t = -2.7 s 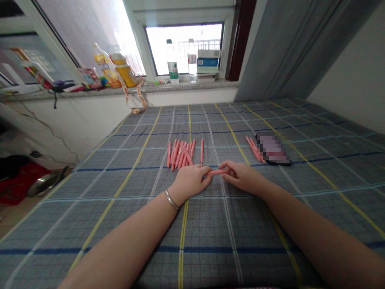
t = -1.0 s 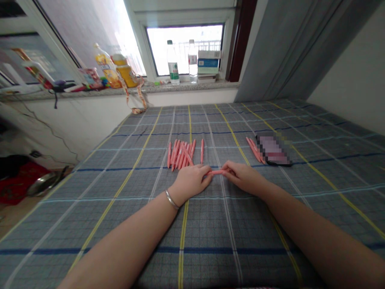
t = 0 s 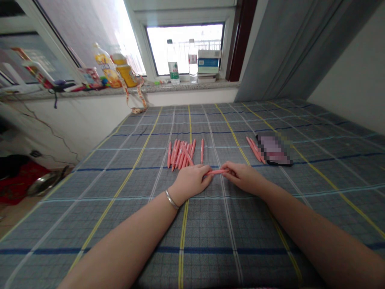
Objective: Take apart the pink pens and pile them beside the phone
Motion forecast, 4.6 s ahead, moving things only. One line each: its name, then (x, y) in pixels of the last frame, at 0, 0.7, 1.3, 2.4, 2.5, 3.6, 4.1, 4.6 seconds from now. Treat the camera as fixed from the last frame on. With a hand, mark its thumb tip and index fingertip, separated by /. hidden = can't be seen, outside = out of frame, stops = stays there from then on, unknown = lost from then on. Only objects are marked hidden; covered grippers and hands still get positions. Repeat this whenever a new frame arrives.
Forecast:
pink pen: (217, 172) (218, 172) (221, 175) (219, 173) (218, 173) (219, 169) (210, 160) (228, 167)
left hand: (213, 176)/(208, 175) (214, 176)/(212, 174) (216, 177)/(216, 183) (214, 176)/(212, 177) (214, 177)/(212, 177) (215, 175)/(210, 171) (213, 164)/(210, 152) (228, 180)/(225, 185)
right hand: (224, 174)/(222, 174) (223, 173)/(226, 179) (223, 176)/(229, 181) (221, 173)/(224, 177) (221, 172)/(225, 177) (225, 168)/(231, 178) (221, 172)/(219, 174) (235, 152)/(225, 154)

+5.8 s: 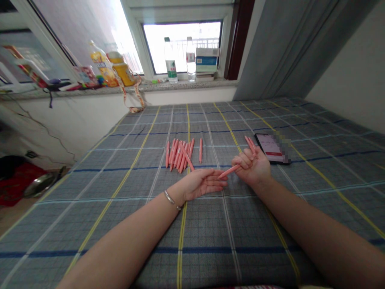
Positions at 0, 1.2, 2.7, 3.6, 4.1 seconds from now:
pink pen: (233, 169) (232, 170) (245, 139) (247, 146) (246, 146)
left hand: (215, 172)/(226, 174) (215, 173)/(226, 176) (215, 171)/(224, 173) (208, 173)/(211, 162) (207, 171)/(208, 164)
right hand: (253, 144)/(257, 159) (249, 147)/(253, 158) (245, 151)/(247, 146) (248, 152)/(250, 149) (238, 155)/(236, 150)

